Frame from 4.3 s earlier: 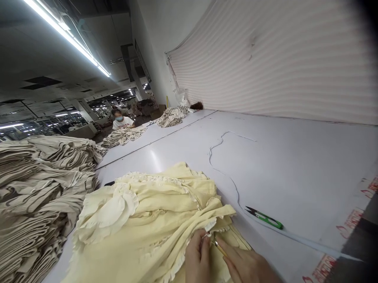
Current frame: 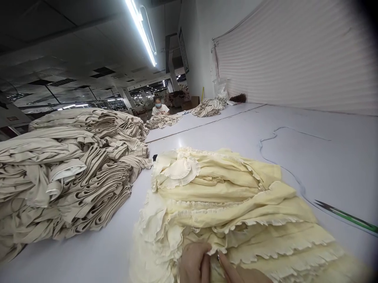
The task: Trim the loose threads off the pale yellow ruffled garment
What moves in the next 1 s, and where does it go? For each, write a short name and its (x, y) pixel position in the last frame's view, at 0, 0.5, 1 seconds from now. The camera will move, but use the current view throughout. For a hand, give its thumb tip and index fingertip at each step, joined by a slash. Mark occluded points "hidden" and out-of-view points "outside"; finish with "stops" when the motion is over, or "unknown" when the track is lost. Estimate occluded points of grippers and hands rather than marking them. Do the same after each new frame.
left hand: (204, 253)/(210, 248) (201, 245)/(206, 253) (199, 263)/(209, 269)

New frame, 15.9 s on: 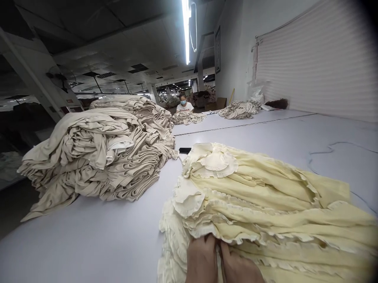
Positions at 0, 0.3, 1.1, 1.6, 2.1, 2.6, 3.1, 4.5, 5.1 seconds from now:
pale yellow ruffled garment: (263, 212) (262, 214) (266, 218) (268, 217) (262, 185) (257, 158) (254, 175) (254, 188) (258, 191)
yellow-handled seam ripper: hidden (220, 249) (229, 254) (235, 257) (232, 232) (287, 157) (321, 193) (355, 265) outside
left hand: (213, 242)/(220, 237) (211, 236)/(216, 242) (210, 233)/(214, 224) (217, 240)/(221, 230) unknown
right hand: (228, 257)/(219, 247) (225, 249)/(220, 248) (226, 249)/(220, 243) (243, 259)/(236, 260) (240, 240)/(228, 221) (287, 162)/(282, 160) (312, 195)/(309, 191) (371, 279)/(337, 247) outside/(364, 253)

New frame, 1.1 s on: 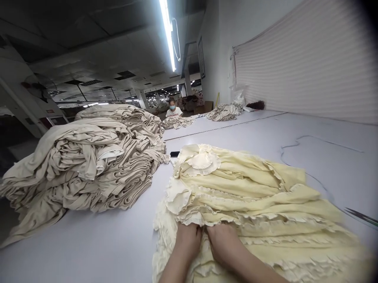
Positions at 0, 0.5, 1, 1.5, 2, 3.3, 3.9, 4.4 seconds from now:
pale yellow ruffled garment: (245, 206) (247, 205) (240, 178) (234, 155) (235, 171) (236, 181) (239, 184) (237, 185)
yellow-handled seam ripper: (217, 242) (221, 244) (216, 221) (259, 152) (286, 179) (313, 234) (334, 234) hidden
left hand: (200, 227)/(204, 218) (206, 232)/(210, 223) unknown
right hand: (214, 239)/(209, 234) (227, 244)/(222, 247) (223, 227)/(213, 213) (259, 157)/(256, 155) (280, 181)/(277, 179) (323, 243)/(301, 222) (339, 234)/(315, 222) (336, 243)/(310, 226)

